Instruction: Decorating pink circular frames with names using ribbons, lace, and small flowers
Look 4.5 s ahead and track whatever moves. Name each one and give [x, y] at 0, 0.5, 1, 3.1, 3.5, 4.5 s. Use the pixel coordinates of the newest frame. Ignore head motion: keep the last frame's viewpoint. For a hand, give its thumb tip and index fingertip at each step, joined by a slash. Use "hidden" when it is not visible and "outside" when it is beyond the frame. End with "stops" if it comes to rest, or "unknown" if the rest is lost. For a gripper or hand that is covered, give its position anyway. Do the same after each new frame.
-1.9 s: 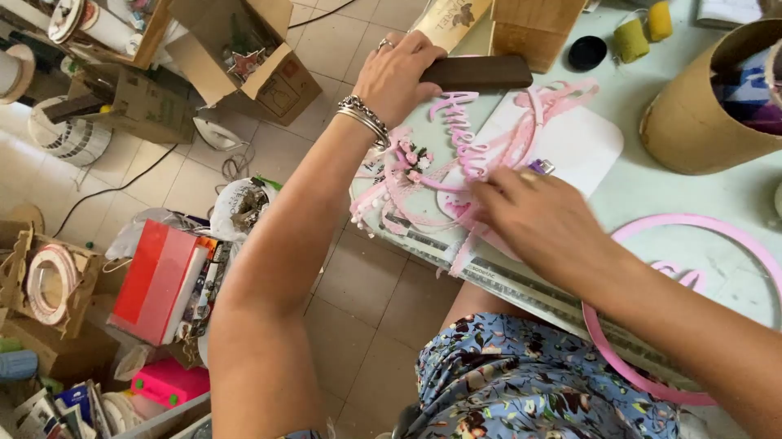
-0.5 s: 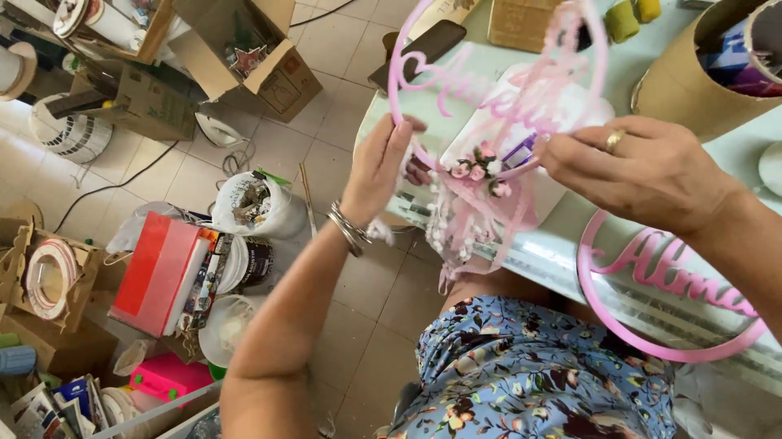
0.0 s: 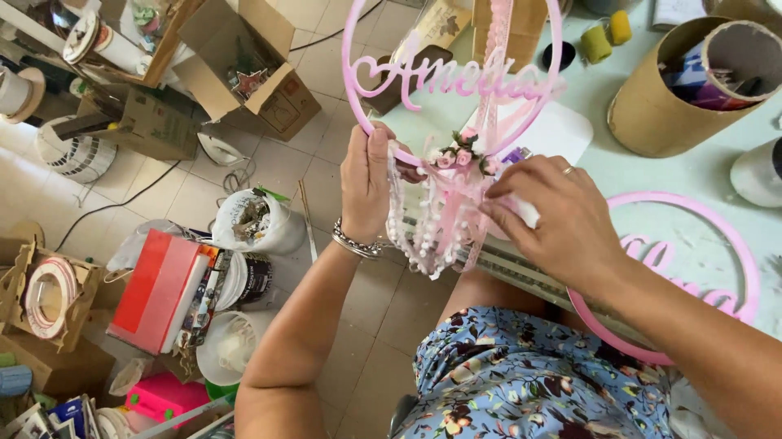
pink Amelia hoop with flowers and trims: [452, 79] [459, 70] [392, 51] [432, 123] stops
long pink lace ribbon: [495, 73] [515, 41] [591, 134] outside outside outside
left hand: [377, 137]/[395, 143] [373, 131]/[395, 135] [321, 120]/[347, 129] outside outside outside
right hand: [491, 206]/[496, 196] [534, 20]/outside [600, 22]/[610, 44] unknown

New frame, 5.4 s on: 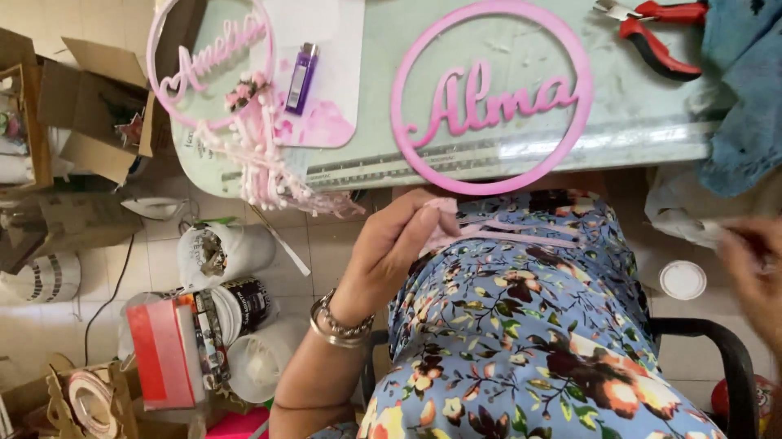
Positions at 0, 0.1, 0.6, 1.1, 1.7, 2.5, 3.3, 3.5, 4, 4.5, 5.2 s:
pink Alma hoop: [492, 100] [492, 100] [492, 100] [492, 100] [480, 104] [477, 110] [483, 103] stops
long pink lace ribbon: [477, 232] [474, 234] [441, 244] [441, 231] [465, 206] [460, 191] [475, 227] [470, 204] [469, 206] [479, 207] [466, 211]
left hand: [430, 212]/[453, 226] [438, 214]/[460, 229] [444, 262]/[459, 260] [426, 247]/[440, 244] [449, 205]/[461, 197] [454, 213]/[466, 195] [459, 206]/[468, 200] [459, 204]/[468, 199] [457, 201]/[462, 199] [458, 198]/[463, 195] [439, 220]/[443, 215]
right hand: [693, 232]/[694, 208] [628, 233]/[625, 202] [477, 258]/[463, 246] [467, 236]/[465, 226] [485, 203]/[484, 186] [462, 189]/[457, 185] [499, 290]/[496, 298] [504, 248]/[499, 248] [469, 223]/[473, 213] [488, 227]/[477, 238] [463, 221]/[465, 221]

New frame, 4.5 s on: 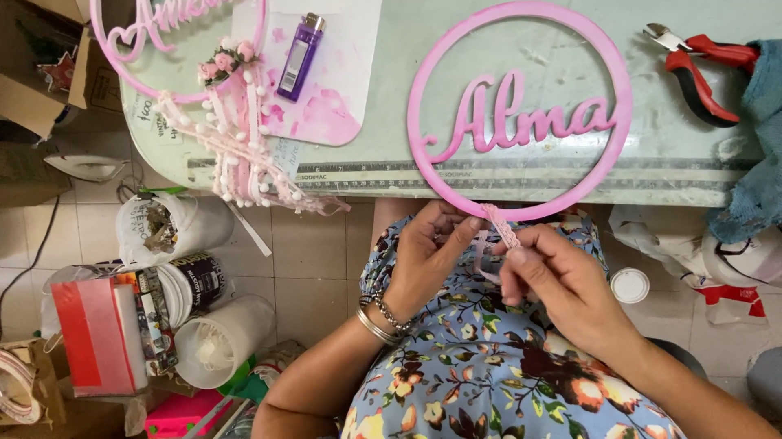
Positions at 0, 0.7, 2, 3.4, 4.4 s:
pink Alma hoop: [519, 112] [518, 116] [517, 118] [514, 123] [511, 134]
long pink lace ribbon: [500, 229] [482, 230] [485, 230] [484, 229] [498, 241]
left hand: [477, 217]/[479, 212] [452, 238]/[455, 231] [481, 241]/[478, 233] [479, 235]/[452, 240] [472, 239]/[447, 246]
right hand: [511, 254]/[494, 263] [478, 241]/[479, 241] [492, 228]/[485, 223] [498, 239]/[499, 233] [513, 275]/[509, 235]

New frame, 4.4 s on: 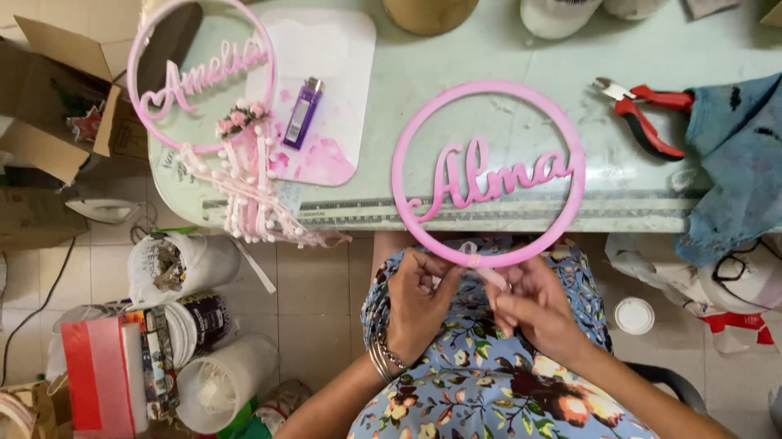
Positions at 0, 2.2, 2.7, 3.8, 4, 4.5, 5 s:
pink Alma hoop: [489, 174] [487, 171] [483, 185] [497, 176] [492, 174] [480, 163] [474, 157]
long pink lace ribbon: [484, 270] [586, 272] [499, 273] [449, 280] [445, 266] [455, 266] [452, 263]
left hand: [460, 269]/[438, 276] [421, 259]/[420, 258] [464, 270]/[463, 250] [451, 256]/[455, 254] [469, 264]/[470, 249] [466, 273]/[469, 277] [454, 277]/[459, 267]
right hand: [498, 301]/[494, 264] [772, 299]/[758, 283] [587, 282]/[577, 252] [531, 265]/[518, 251] [526, 265]/[503, 250] [551, 244]/[496, 241] [499, 260]/[494, 244]

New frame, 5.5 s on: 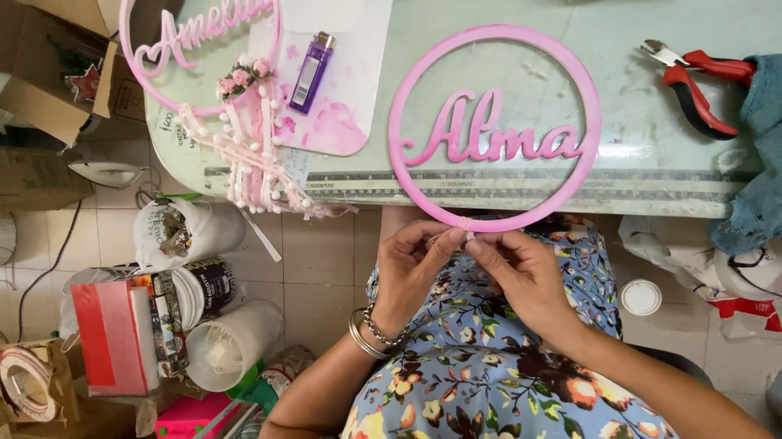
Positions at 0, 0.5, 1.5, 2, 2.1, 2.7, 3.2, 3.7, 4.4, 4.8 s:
pink Alma hoop: [495, 129] [493, 129] [501, 128] [501, 128] [501, 128] [501, 128] [500, 136] [497, 132] [503, 157] [520, 163]
long pink lace ribbon: [470, 239] [468, 240] [451, 242] [535, 287] [550, 266] [576, 296] [547, 255] [502, 256] [520, 249] [533, 252]
left hand: [459, 231]/[461, 232] [451, 229]/[449, 232] [419, 261]/[406, 231] [517, 304]/[527, 280] [491, 289]/[499, 261] [419, 321]/[434, 287] [455, 231]/[465, 215] [486, 232]/[498, 208] [505, 238]/[524, 223] [532, 237]/[570, 227]
right hand: [476, 246]/[468, 251] [489, 238]/[482, 242] [468, 282]/[462, 248] [588, 287]/[555, 283] [623, 250]/[600, 250] outside [651, 262]/[629, 250] [529, 248]/[521, 245] [536, 248]/[528, 220] [552, 249]/[552, 222]

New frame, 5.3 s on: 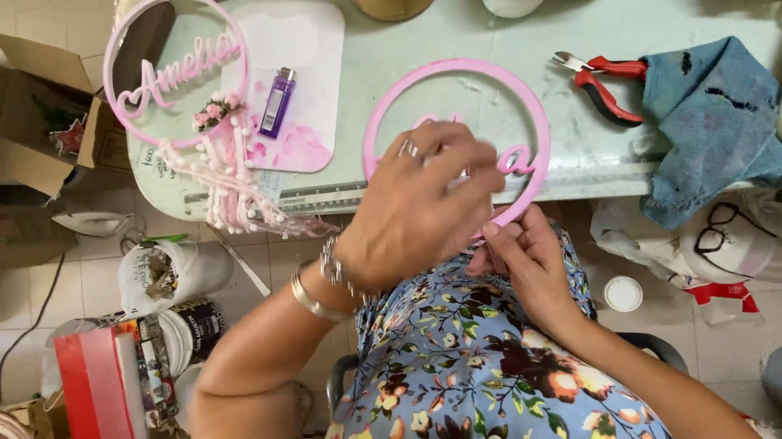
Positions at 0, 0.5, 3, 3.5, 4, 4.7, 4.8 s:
pink Alma hoop: [457, 149] [461, 132] hidden hidden hidden outside outside
long pink lace ribbon: [479, 238] [471, 255] [368, 267] [413, 213] [404, 290] [447, 194] [443, 181]
left hand: [493, 201]/[496, 188] [483, 318]/[504, 297] [385, 287]/[400, 285] [432, 231]/[437, 167] [386, 249]/[426, 240] [434, 248]/[443, 225] [437, 250]/[457, 231]

